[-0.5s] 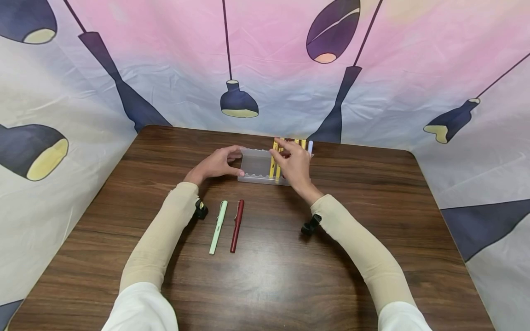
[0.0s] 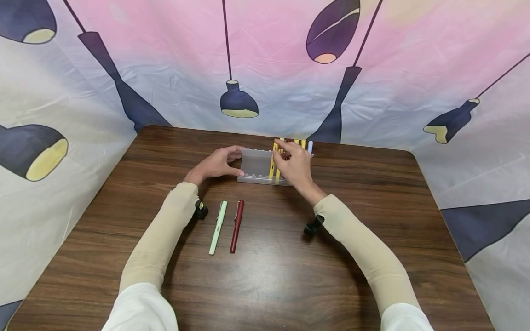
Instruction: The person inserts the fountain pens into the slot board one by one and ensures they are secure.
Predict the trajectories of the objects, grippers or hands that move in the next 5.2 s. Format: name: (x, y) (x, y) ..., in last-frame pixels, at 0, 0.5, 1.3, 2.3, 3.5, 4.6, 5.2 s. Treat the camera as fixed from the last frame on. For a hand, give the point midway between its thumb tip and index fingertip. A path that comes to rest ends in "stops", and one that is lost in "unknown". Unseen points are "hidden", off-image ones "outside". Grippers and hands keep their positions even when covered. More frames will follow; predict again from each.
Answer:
right hand: (267, 144) (265, 142) (265, 141) (266, 141) (239, 186) (231, 204) (229, 204)

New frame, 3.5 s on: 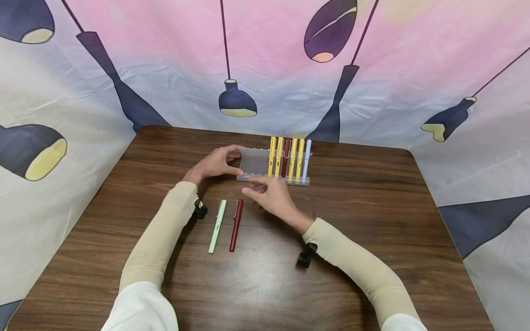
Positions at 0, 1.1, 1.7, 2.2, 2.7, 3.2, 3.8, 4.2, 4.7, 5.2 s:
right hand: (238, 185) (230, 203) (228, 203) (226, 204) (229, 205) (231, 205) (231, 204) (231, 202) (230, 202) (234, 194)

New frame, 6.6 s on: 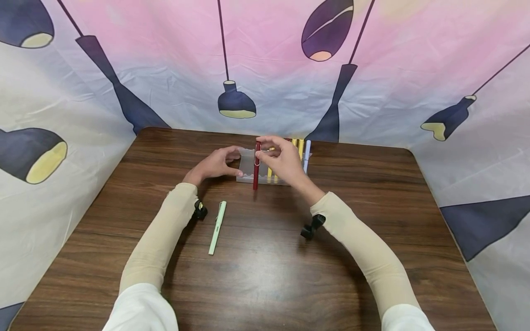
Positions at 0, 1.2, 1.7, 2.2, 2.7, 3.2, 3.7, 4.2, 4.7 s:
dark red fountain pen: (257, 166) (264, 156) stops
right hand: (249, 146) (256, 138) (257, 141) (256, 144) (256, 142) (257, 141) (257, 141) (250, 145) (233, 171)

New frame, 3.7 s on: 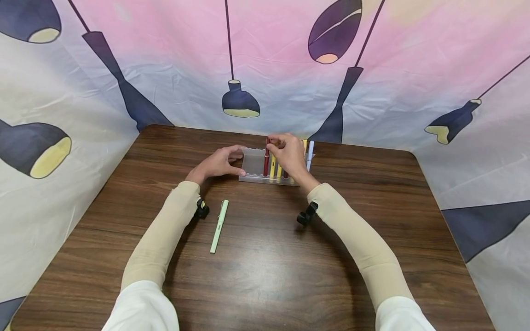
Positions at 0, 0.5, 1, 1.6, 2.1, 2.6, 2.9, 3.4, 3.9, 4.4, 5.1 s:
right hand: (261, 140) (253, 144) (236, 170) (222, 195) (217, 204) stops

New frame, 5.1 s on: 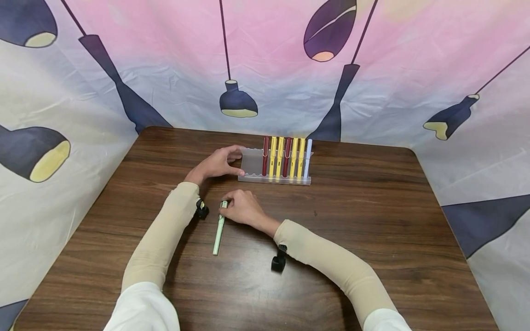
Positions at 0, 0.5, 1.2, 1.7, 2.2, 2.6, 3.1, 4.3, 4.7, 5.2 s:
mint green fountain pen: (220, 228) (221, 228) (223, 229) (227, 229) (227, 228) (228, 227) (231, 212) (250, 171) (255, 161) (257, 155)
right hand: (213, 206) (215, 207) (219, 206) (214, 208) (216, 209) (216, 205) (220, 188) (241, 150) (246, 141) (249, 138)

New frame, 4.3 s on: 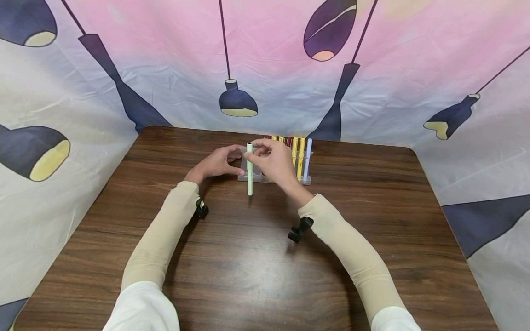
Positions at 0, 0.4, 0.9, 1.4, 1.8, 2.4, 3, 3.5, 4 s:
mint green fountain pen: (250, 170) (255, 160) stops
right hand: (240, 149) (246, 141) (248, 138) (250, 140) (251, 144) (249, 144) (246, 142) (248, 139) (249, 138)

